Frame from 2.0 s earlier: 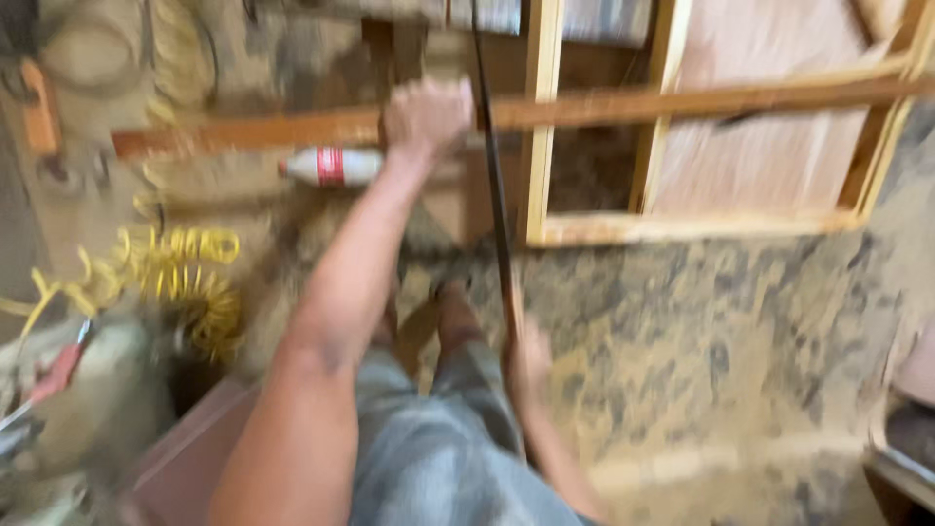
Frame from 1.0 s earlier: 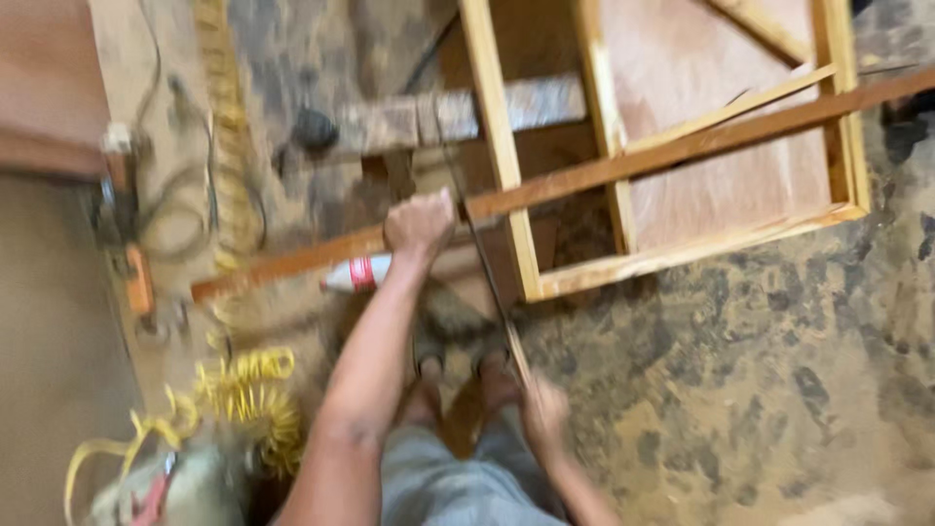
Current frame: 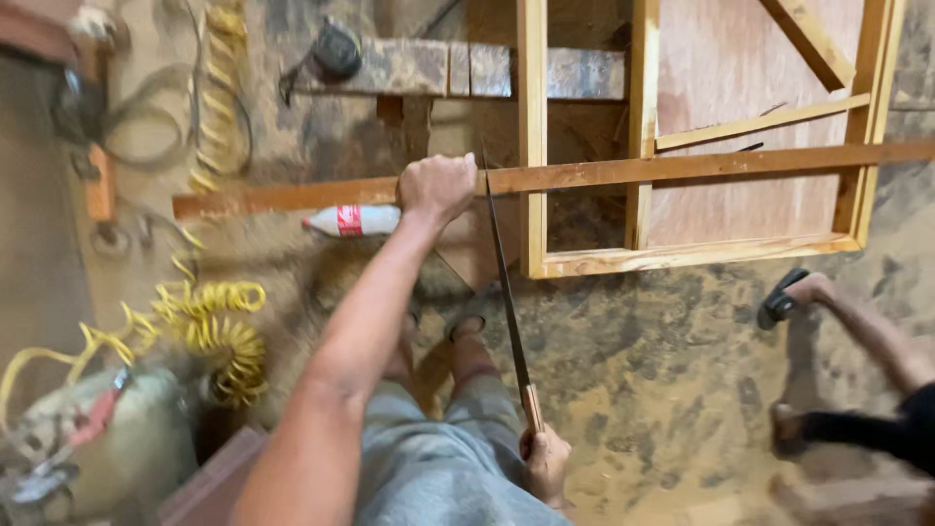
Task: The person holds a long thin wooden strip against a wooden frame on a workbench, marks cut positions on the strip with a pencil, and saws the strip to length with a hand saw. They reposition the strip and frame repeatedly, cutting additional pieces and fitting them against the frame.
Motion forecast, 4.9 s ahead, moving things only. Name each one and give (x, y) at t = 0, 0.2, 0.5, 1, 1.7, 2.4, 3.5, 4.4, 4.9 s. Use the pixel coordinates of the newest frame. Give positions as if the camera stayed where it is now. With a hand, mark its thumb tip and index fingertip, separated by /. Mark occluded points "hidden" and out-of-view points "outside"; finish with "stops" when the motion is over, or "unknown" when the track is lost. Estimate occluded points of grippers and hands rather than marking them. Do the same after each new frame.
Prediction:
hand saw: (514, 329) (496, 195) (514, 318) (511, 297) (490, 165) (507, 297) (485, 166) (498, 317) (579, 321)
long wooden strip: (562, 175) (559, 179) (532, 177) (539, 182) (542, 177) (536, 174) (590, 178) (748, 140) (748, 140)
short sawn wooden piece: hidden hidden hidden hidden hidden hidden hidden (345, 224) (420, 253)
left hand: (471, 153)/(456, 183) (473, 156)/(459, 189) (474, 149)/(463, 177) (475, 153)/(462, 188) (475, 153)/(459, 179) (471, 144)/(458, 174) (470, 162)/(456, 196) (422, 161)/(421, 186) (530, 225)/(521, 238)
right hand: (532, 407)/(514, 416) (514, 285)/(508, 301) (520, 401)/(515, 397) (520, 391)/(515, 396) (509, 276)/(504, 288) (522, 388)/(515, 380) (511, 284)/(505, 296) (541, 408)/(534, 427) (596, 450)/(569, 458)

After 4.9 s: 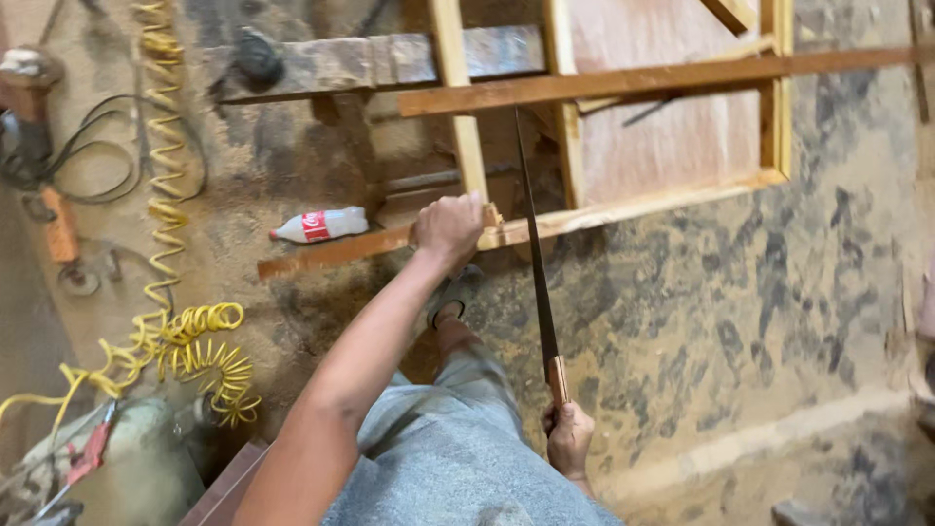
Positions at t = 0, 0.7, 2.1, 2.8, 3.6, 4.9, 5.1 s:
hand saw: (541, 285) (539, 297) (518, 267) (723, 391) (626, 223) (662, 146) (667, 133)
short sawn wooden piece: (377, 243) (380, 198) (353, 192) (657, 185) (678, 138) stops
plastic bottle with red label: (320, 225) (320, 225) (320, 225) (320, 225) (320, 225) (341, 231) (416, 207)
left hand: (475, 199)/(470, 214) (492, 164)/(477, 177) (469, 155)/(455, 167) (811, 257)/(758, 217) (482, 293)/(483, 277) (357, 225)/(328, 223) (433, 226)/(401, 190)
right hand: (570, 401)/(549, 414) (578, 387)/(556, 410) (565, 367)/(556, 389) (710, 473)/(675, 462) (623, 272)/(634, 285) (653, 214)/(664, 211) (635, 228)/(648, 230)

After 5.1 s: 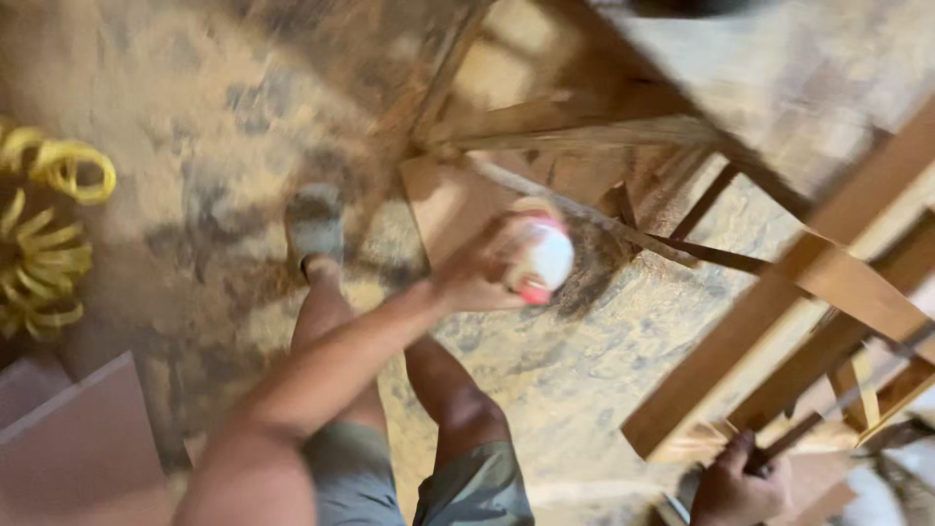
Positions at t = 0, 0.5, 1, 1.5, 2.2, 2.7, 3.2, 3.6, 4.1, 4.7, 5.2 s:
hand saw: (862, 383) (873, 360) (836, 339) (799, 295) (868, 389) (879, 385) outside outside outside outside outside
long wooden strip: (796, 270) (796, 270) (796, 270) (796, 270) (796, 270) (796, 270) (840, 302) (818, 289) (776, 280) (748, 307) (748, 307)
short sawn wooden piece: (869, 396) (869, 396) (869, 396) (869, 396) (869, 396) outside outside outside outside outside outside
plastic bottle with red label: (538, 257) (510, 139) (497, 129) stops
left hand: (538, 293)/(552, 240) (513, 135)/(511, 118) (482, 182)/(484, 129) (477, 294)/(486, 247) (797, 367)/(843, 348) outside (868, 306)/(927, 260) (817, 304)/(861, 245) outside outside outside
right hand: (742, 437)/(746, 442) (721, 425)/(717, 443) (704, 408)/(707, 425) (680, 380)/(692, 401) (795, 466)/(780, 465) (787, 436)/(768, 438) (879, 428)/(851, 416) outside (878, 342)/(919, 323) outside outside

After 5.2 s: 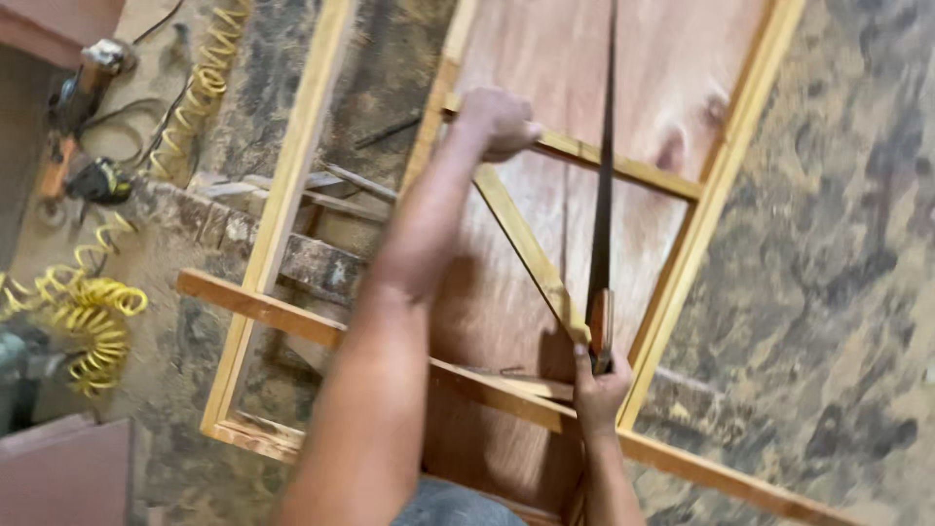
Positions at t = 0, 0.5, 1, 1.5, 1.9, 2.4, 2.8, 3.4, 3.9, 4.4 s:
hand saw: (603, 212) (608, 185) (609, 225) (585, 252) (559, 238) (573, 276) stops
long wooden strip: (511, 402) (511, 402) (511, 402) (511, 402) (532, 380) (530, 423) (506, 441) (595, 514) (690, 503) (643, 474)
short sawn wooden piece: (573, 150) (568, 145) (570, 153) (594, 177) stops
left hand: (532, 129)/(514, 131) (554, 120)/(536, 118) (554, 156)/(527, 137) (515, 200)/(500, 158) (428, 373)/(419, 335) (451, 458)/(435, 424) (445, 483)/(433, 449) (470, 517)/(472, 491) (481, 468)/(477, 436) (476, 462)/(458, 431)
right hand: (579, 346)/(588, 348) (583, 336)/(586, 349) (584, 361)/(590, 360) (570, 395)/(578, 390) (562, 336)/(582, 326) (498, 486)/(514, 457) (484, 497)/(506, 476) (521, 522)/(541, 502) (655, 521)/(677, 513) (599, 502)/(623, 488)

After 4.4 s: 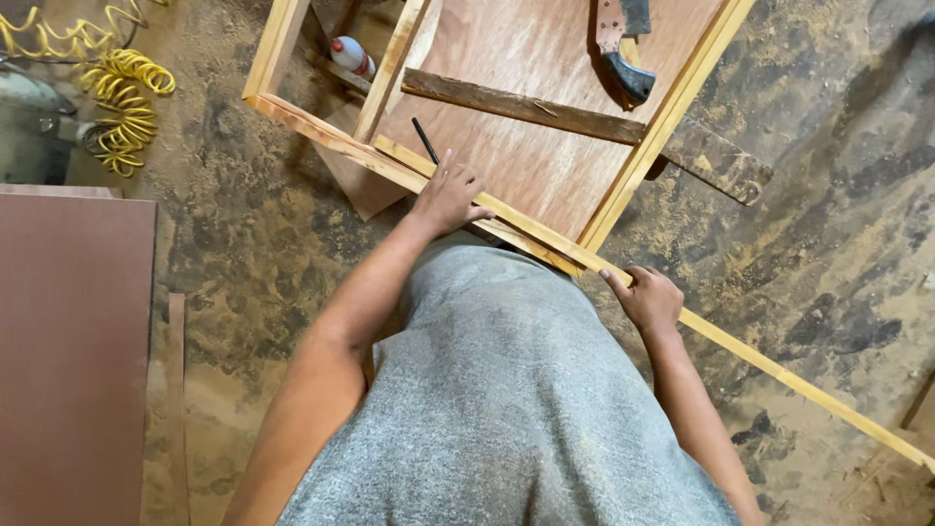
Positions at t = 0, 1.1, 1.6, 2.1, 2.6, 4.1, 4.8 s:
long wooden strip: (643, 289) outside (546, 50) (289, 99) (292, 107) (306, 119) (263, 88)
black pencil: (425, 142) (425, 142) (425, 142) (425, 142) (425, 142) (425, 142) (429, 121)
left hand: (495, 215)/(482, 186) (707, 201)/(712, 160) (570, 145)/(615, 82) (356, 156)/(331, 134) (345, 163)/(320, 137) (318, 163)/(312, 139) (330, 158)/(323, 138)
right hand: (604, 273)/(628, 273) (892, 92)/outside (568, 188)/(599, 175) (407, 194)/(424, 180) (392, 198)/(415, 192) (404, 207)/(415, 182) (432, 165)/(440, 159)

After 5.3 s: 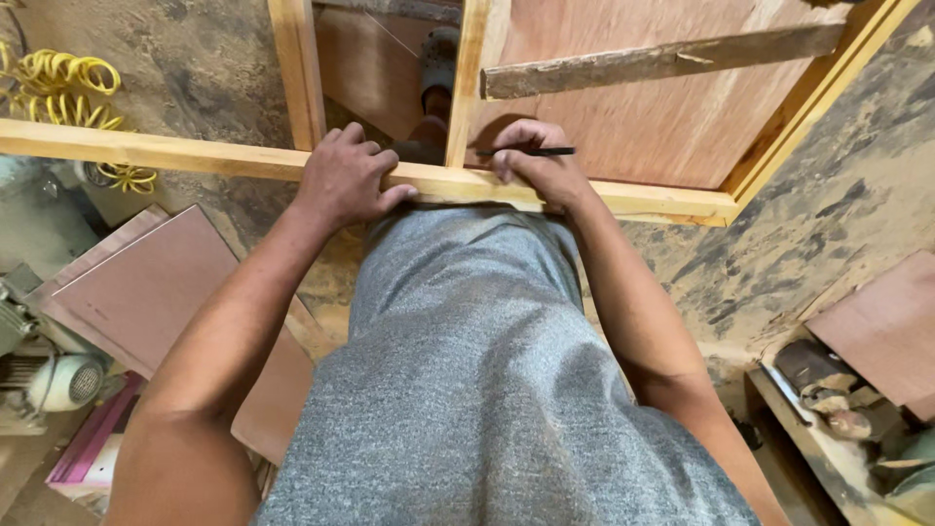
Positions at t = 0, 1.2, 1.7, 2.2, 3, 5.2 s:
hand saw: outside outside outside outside (790, 271) (731, 310)
long wooden strip: (299, 165) (306, 161) (319, 168) (462, 170) (619, 123) hidden
black pencil: (529, 150) (524, 136) (533, 106) stops
left hand: (412, 195)/(384, 172) (424, 193)/(396, 170) (420, 196)/(404, 162) (511, 190)/(514, 172) (736, 132)/(670, 113) unknown
right hand: (501, 157)/(497, 150) (493, 152)/(495, 159) (717, 8)/(741, 14) (871, 10)/(877, 12) (701, 308)/(671, 312) (677, 373)/(649, 376)

